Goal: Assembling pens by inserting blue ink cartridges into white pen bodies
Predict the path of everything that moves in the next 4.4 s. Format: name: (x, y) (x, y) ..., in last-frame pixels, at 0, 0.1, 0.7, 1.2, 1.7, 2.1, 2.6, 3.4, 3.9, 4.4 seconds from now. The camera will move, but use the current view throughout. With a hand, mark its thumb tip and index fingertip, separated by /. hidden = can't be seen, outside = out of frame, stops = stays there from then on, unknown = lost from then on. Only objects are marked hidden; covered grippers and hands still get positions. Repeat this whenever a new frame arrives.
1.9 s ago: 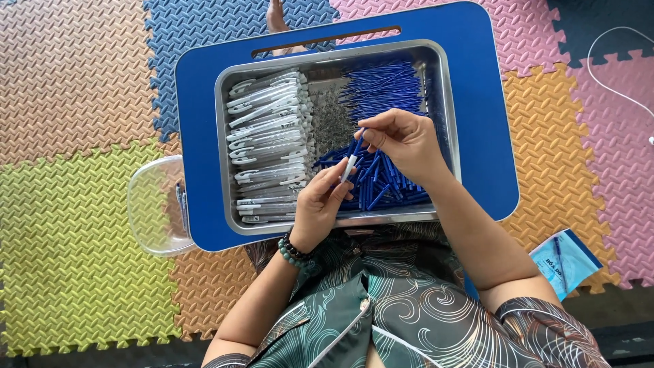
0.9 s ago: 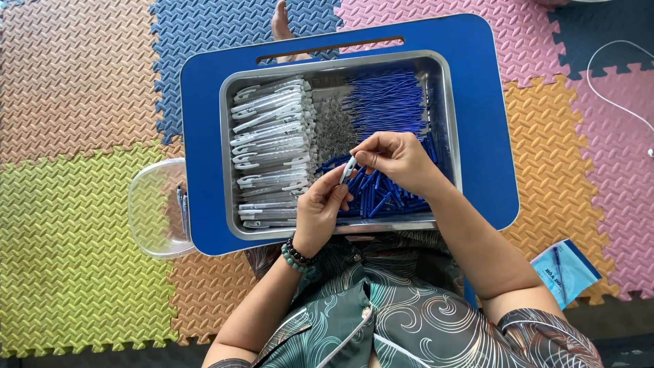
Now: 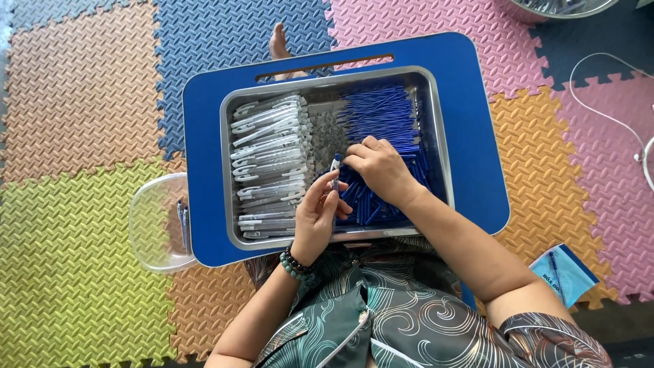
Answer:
white pen body: (334, 174) (335, 174) (335, 174) (334, 173) (334, 177) (329, 180) (138, 186) hidden hidden hidden
white pen body: hidden hidden hidden hidden hidden hidden hidden (265, 142) (299, 200) (345, 197)
blue pen plunger: (337, 157) (337, 158) (337, 158) (336, 156) (337, 160) (329, 161) (131, 169) hidden hidden hidden
left hand: (333, 192)/(335, 171) (333, 193)/(336, 171) (333, 193)/(337, 171) (334, 193)/(337, 170) (333, 196)/(336, 174) (326, 197)/(330, 175) (148, 201)/(132, 187) (242, 164)/(238, 156) (274, 183)/(257, 159) (350, 197)/(325, 159)
right hand: (350, 157)/(348, 160) (348, 161)/(352, 162) (350, 151)/(353, 149) (424, 101)/(414, 106) (354, 163)/(354, 161) (423, 105)/(415, 101) (377, 143)/(371, 137) (387, 129)/(377, 127) (380, 138)/(372, 132) (349, 176)/(351, 167)

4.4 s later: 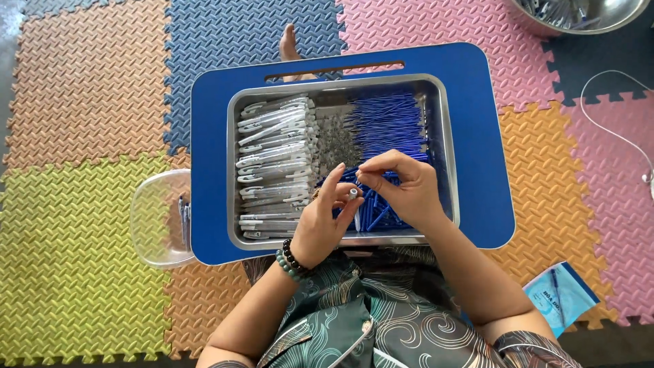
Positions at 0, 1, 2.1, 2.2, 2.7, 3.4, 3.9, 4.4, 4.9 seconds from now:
white pen body: (354, 200) (348, 190) (353, 194) (355, 195) (355, 193) (345, 187) (348, 189) (355, 191) (355, 190)
blue pen plunger: hidden hidden hidden hidden hidden (366, 159) (362, 165) (365, 176) (365, 172)
left hand: (358, 201)/(336, 161) (349, 201)/(349, 180) (352, 206)/(350, 180) (353, 206)/(353, 181) (354, 205)/(354, 181) (344, 200)/(341, 176) (347, 201)/(346, 178) (350, 202)/(352, 180) (350, 201)/(352, 179)
right hand: (359, 180)/(362, 171) (400, 159)/(402, 156) (411, 149)/(417, 136) (404, 151)/(407, 137) (375, 160)/(369, 156) (374, 170)/(370, 159) (372, 170)/(360, 160) (370, 172)/(369, 170) (368, 164)/(370, 154)

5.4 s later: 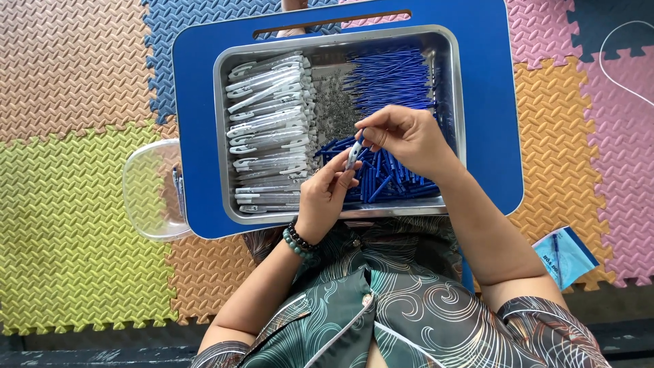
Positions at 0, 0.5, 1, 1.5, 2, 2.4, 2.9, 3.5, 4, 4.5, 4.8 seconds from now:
white pen body: (353, 156) (357, 146) (358, 146) (360, 146) (352, 157) (328, 170) (115, 176) hidden hidden hidden hidden
white pen body: hidden hidden hidden hidden hidden hidden hidden hidden (283, 160) (265, 152) (268, 151)
blue pen plunger: (361, 137) (369, 122) hidden hidden hidden hidden hidden hidden hidden hidden hidden
left hand: (349, 170)/(350, 147) (347, 171)/(351, 155) (348, 170)/(352, 154) (350, 170)/(353, 155) (345, 179)/(351, 171) (329, 185)/(333, 172) (127, 189)/(125, 183) (284, 168)/(283, 153) (280, 170)/(281, 160) (259, 169)/(263, 146) (264, 167)/(263, 147)
right hand: (365, 130)/(362, 124) (375, 112)/(369, 110) (371, 118)/(368, 117) (371, 118)/(369, 119) (360, 152)/(369, 144) (363, 143)/(371, 142) (371, 132)/(368, 123) (368, 140)/(367, 139) (366, 139)/(364, 138) (386, 114)/(383, 106) outside

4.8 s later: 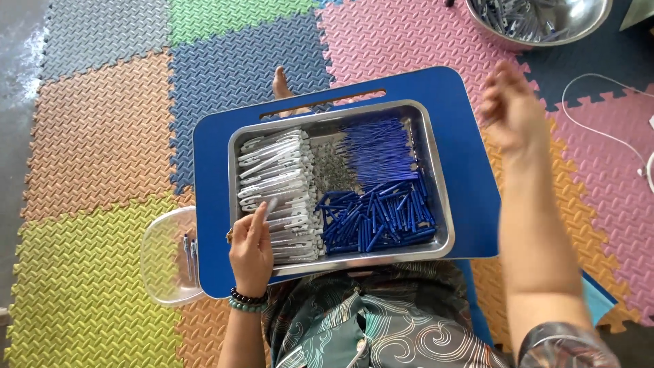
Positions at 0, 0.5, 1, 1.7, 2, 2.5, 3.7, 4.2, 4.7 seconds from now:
white pen body: (269, 210) (262, 211) (310, 226) (345, 233) (347, 238) (333, 233) (334, 227) (336, 230) (324, 226)
thin blue ink cartridge: hidden hidden hidden hidden hidden hidden (359, 206) (339, 209) hidden
left hand: (266, 224)/(264, 206) (260, 223)/(242, 207) (323, 237)/(305, 219) (348, 243)/(344, 222) (348, 246)/(345, 225) (331, 237)/(324, 211) (334, 236)/(332, 211) (336, 238)/(334, 214) (324, 231)/(314, 206)
right hand: (504, 72)/(503, 64) (457, 108)/(454, 93) (367, 209)/(364, 192) (344, 220)/(339, 212) (343, 227)/(340, 217) (378, 194)/(367, 189) (380, 185)/(379, 190) (338, 192)/(340, 188) (349, 186)/(356, 189)

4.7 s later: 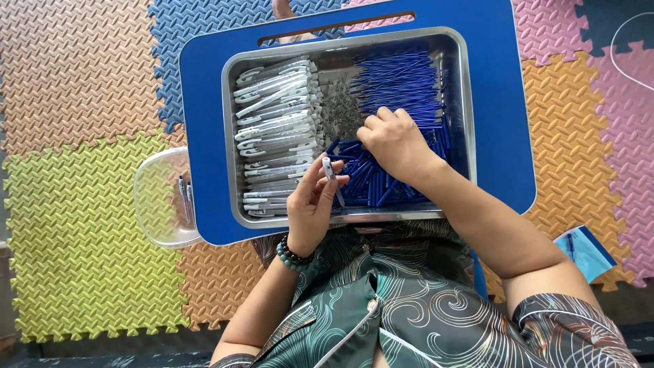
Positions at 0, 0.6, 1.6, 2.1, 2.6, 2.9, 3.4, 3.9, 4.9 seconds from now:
white pen body: (331, 176) (338, 174) (340, 175) (339, 171) (344, 158) (348, 152) (347, 156) (324, 165) hidden
left hand: (331, 181)/(321, 153) (339, 183)/(331, 152) (341, 185)/(335, 155) (339, 182)/(336, 155) (339, 180)/(335, 151) (340, 184)/(342, 161) (338, 186)/(341, 165) (327, 192)/(325, 167) (259, 180)/(260, 171)
right hand: (359, 131)/(367, 136) (370, 145)/(367, 146) (339, 146)/(340, 144) (342, 146)/(336, 145) (347, 134)/(343, 135) (355, 123)/(352, 130) (356, 128)/(352, 132) (358, 169)/(365, 164) (361, 163)/(373, 159)

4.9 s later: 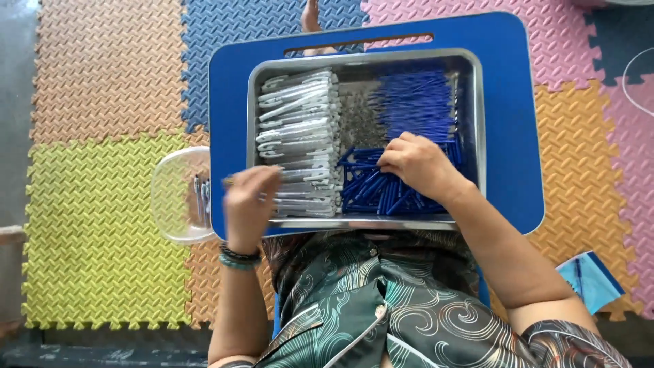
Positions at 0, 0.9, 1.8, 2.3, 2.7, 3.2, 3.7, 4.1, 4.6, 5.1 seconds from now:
white pen body: hidden (316, 192) (363, 174) (352, 177) (355, 176) (362, 173) (364, 174) (360, 174) (355, 177) (347, 179)
thin blue ink cartridge: hidden hidden hidden hidden hidden (392, 141) (394, 136) (383, 140) (359, 152) hidden
left hand: (276, 179)/(279, 170) (313, 197)/(302, 173) (362, 183)/(362, 165) (348, 181)/(345, 155) (353, 183)/(347, 152) (357, 184)/(359, 157) (358, 185)/(362, 158) (355, 184)/(358, 158) (350, 184)/(348, 156) (344, 182)/(332, 152)
right hand: (377, 169)/(388, 165) (391, 138)/(385, 123) (368, 164)/(372, 161) (413, 135)/(412, 133) (407, 120)/(408, 118) (396, 136)/(388, 137) (394, 134)/(386, 134) (393, 136)/(387, 112) (381, 138)/(366, 121) (378, 162)/(382, 157)

